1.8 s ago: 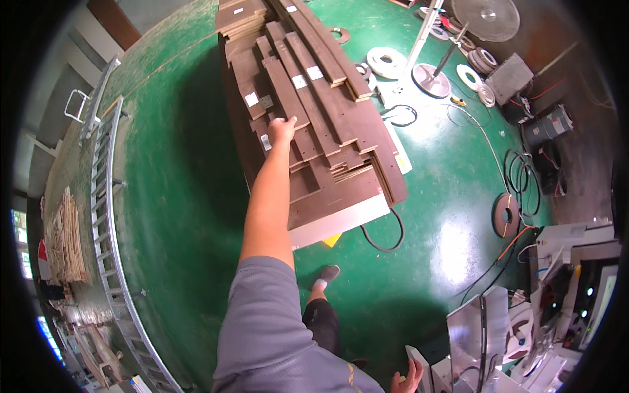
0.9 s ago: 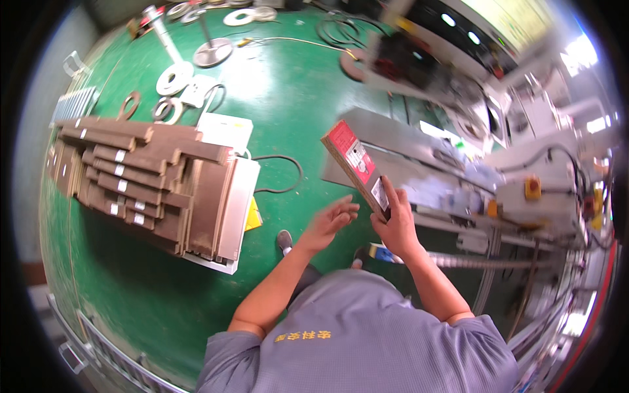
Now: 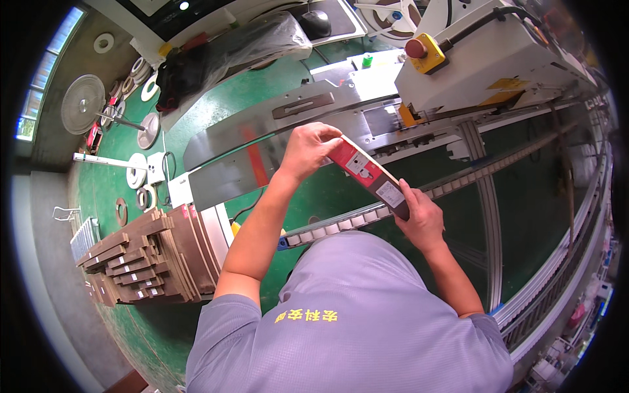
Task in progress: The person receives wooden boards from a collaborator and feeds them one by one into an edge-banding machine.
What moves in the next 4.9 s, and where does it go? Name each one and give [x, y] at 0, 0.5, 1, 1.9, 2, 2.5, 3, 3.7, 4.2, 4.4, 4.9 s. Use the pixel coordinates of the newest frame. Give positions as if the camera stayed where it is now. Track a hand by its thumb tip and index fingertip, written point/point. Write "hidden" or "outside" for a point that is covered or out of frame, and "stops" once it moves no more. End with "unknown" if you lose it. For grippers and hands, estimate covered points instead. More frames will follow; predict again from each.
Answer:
brown board with white label: [371, 177] [355, 192] [354, 206] [370, 149] [374, 149] [382, 139] [408, 130] [487, 133] [517, 151] stops
red and white sticker: [354, 162] [343, 167] [341, 176] [366, 206] [338, 200] [386, 207] [407, 196] [451, 159] [398, 194] [372, 223] [271, 285]
left hand: [340, 141]/[339, 134] [326, 139]/[318, 141] [324, 156]/[320, 148] [361, 197]/[355, 199] [341, 182]/[335, 185] [382, 187]/[385, 160] [402, 179]/[409, 158] [453, 142]/[451, 127] [401, 188]/[398, 163] [334, 206]/[332, 197] [268, 294]/[248, 287]
right hand: [401, 214]/[402, 180] [387, 221]/[388, 184] [380, 233]/[385, 196] [378, 183]/[396, 151] [380, 185]/[400, 154] [386, 179]/[399, 153] [408, 171]/[418, 145] [460, 148]/[466, 131] [412, 181]/[405, 180] [384, 211]/[379, 199] [283, 276]/[281, 267]

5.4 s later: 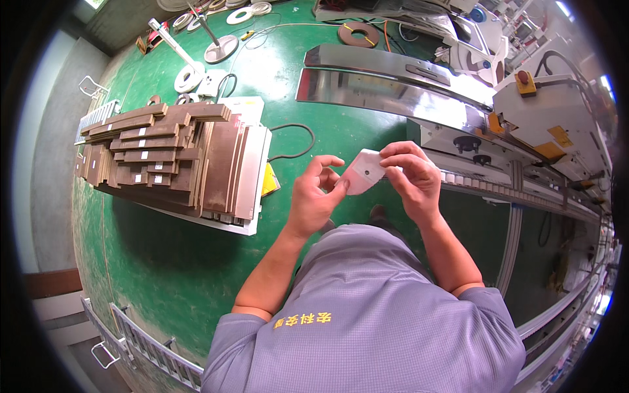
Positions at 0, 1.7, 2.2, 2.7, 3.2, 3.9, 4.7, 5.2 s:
red and white sticker: [363, 172] [417, 158] [442, 162] [473, 176] [581, 212] hidden hidden hidden
short brown block with white label: [157, 179] [157, 179] [157, 179] hidden hidden hidden [146, 188] [131, 183]
short brown block with white label: hidden hidden hidden hidden hidden hidden [164, 192] [143, 186]
left hand: [348, 182]/[342, 165] [410, 151]/[409, 145] [429, 152]/[428, 153] [461, 163]/[459, 161] [399, 157]/[398, 150] [250, 162]/[248, 160] [170, 188]/[162, 197] [150, 183]/[142, 192]
right hand: [387, 169]/[384, 160] [428, 161]/[422, 150] [443, 164]/[443, 153] [476, 176]/[479, 162] [556, 255]/[571, 255] [388, 166]/[389, 152] [400, 163]/[411, 164] [422, 173]/[425, 165]

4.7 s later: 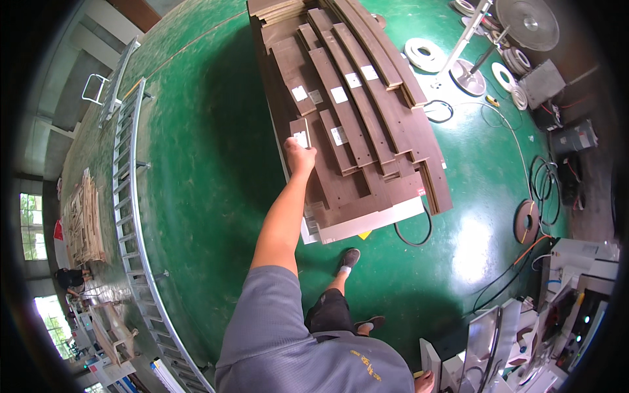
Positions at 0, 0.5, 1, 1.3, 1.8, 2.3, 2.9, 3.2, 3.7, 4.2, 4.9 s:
short brown block with white label: [301, 136] [291, 94] [519, 308] outside outside outside outside outside outside hidden hidden
short brown block with white label: [304, 139] [293, 96] [456, 284] [469, 340] [450, 375] [457, 375] [453, 385] [452, 389] [459, 379] [462, 390] [465, 392]
left hand: [314, 146]/[296, 138] [302, 104]/[284, 97] [441, 312]/[455, 279] [449, 357]/[469, 335] [435, 387]/[453, 369] [442, 386]/[460, 370] outside/[456, 379] outside/[459, 382] [458, 372]/[464, 366] [445, 363]/[445, 361] [431, 342]/[431, 341]
right hand: [428, 371]/[429, 373] [424, 379]/[430, 375] [434, 325]/[462, 306] [455, 385]/[460, 373] [448, 392]/outside [455, 392]/outside outside outside outside [448, 392]/outside outside

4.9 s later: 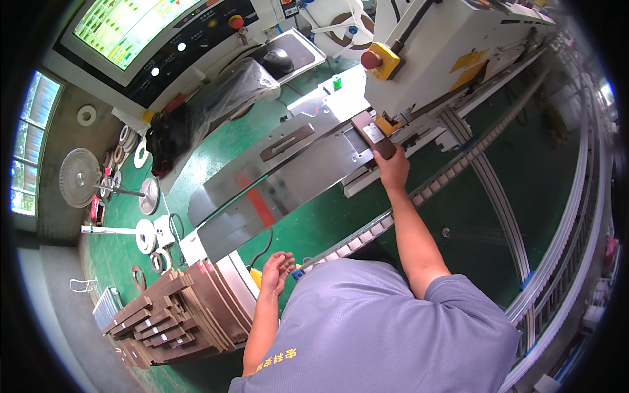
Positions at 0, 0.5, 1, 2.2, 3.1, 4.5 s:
short brown block with white label: [374, 135] [419, 123] hidden hidden hidden hidden
small brown board with white label: [177, 339] [177, 339] [177, 339] [200, 358] [368, 167] [439, 114]
small brown board with white label: hidden hidden hidden [215, 342] [271, 236] [321, 190]
left hand: [282, 256]/[284, 253] [291, 254]/[291, 252] [238, 300]/[234, 303] [222, 347]/[223, 344] [286, 257]/[289, 248] [320, 204]/[331, 203]
right hand: [376, 152]/[393, 145] [417, 125]/[420, 120] [424, 130]/[426, 116] [304, 253]/[292, 241] [378, 183]/[389, 166] [433, 132]/[446, 119]

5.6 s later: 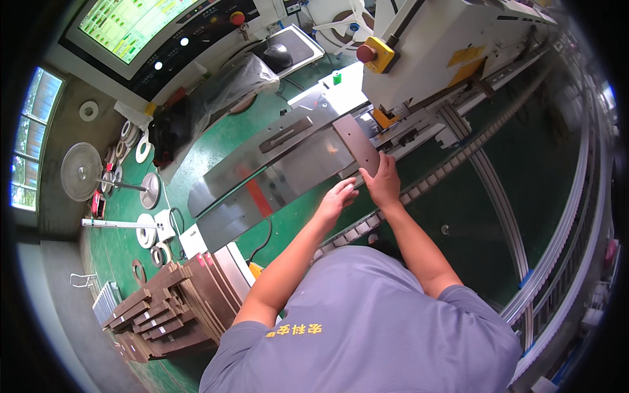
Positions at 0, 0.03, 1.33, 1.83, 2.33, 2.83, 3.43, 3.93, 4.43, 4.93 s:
small brown board with white label: [358, 144] [360, 142] [441, 108] hidden hidden hidden hidden hidden hidden hidden
long brown plank with white label: [160, 318] [160, 318] [160, 318] [160, 318] [160, 318] [186, 325] [178, 333] [219, 273] [385, 184] [382, 159]
long brown plank with white label: hidden hidden hidden hidden hidden hidden hidden [244, 267] [243, 240] [243, 235]
left hand: [349, 187]/[354, 183] [344, 193]/[349, 188] [344, 160]/[319, 142] [233, 213]/[235, 195] [200, 306]/[206, 306] [247, 294]/[250, 291] [208, 322]/[205, 297] [187, 285]/[196, 258] [169, 265]/[182, 244] [174, 248]/[188, 231]
right hand: [362, 172]/[380, 151] [362, 170]/[381, 150] [439, 120]/[453, 106] [318, 217]/[301, 194] [269, 264]/[256, 254] [212, 301]/[213, 289] [237, 295]/[240, 279] [322, 243]/[307, 209] [394, 197]/[400, 177] [385, 159]/[396, 142]

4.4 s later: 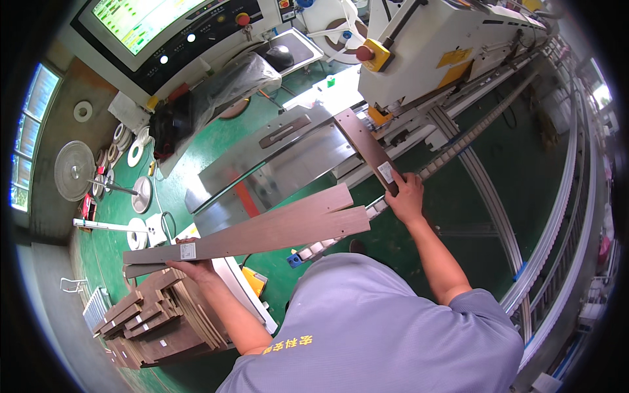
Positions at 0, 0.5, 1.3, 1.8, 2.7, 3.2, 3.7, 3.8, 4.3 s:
long brown plank with white label: [383, 168] [378, 149] [499, 69] stops
long brown plank with white label: [241, 237] [240, 232] [284, 211] [288, 197] [374, 192] [385, 174] [391, 157] [397, 154] [431, 136]
long brown plank with white label: [254, 246] [252, 241] [285, 217] [286, 203] [275, 202] stops
left hand: [165, 261]/[178, 240] [170, 244]/[185, 228] [224, 218]/[245, 198] [257, 192]/[285, 188] [351, 160]/[361, 168] [385, 172]/[357, 152] [397, 164]/[370, 144] [401, 160]/[375, 140] [427, 139]/[407, 119]
right hand: [388, 191]/[394, 172] [379, 156]/[389, 140] [381, 162]/[378, 141] [323, 218]/[324, 196] [420, 264]/[431, 238] [415, 235]/[419, 208] [424, 217]/[427, 192] [428, 213]/[432, 189] [455, 181]/[457, 160]

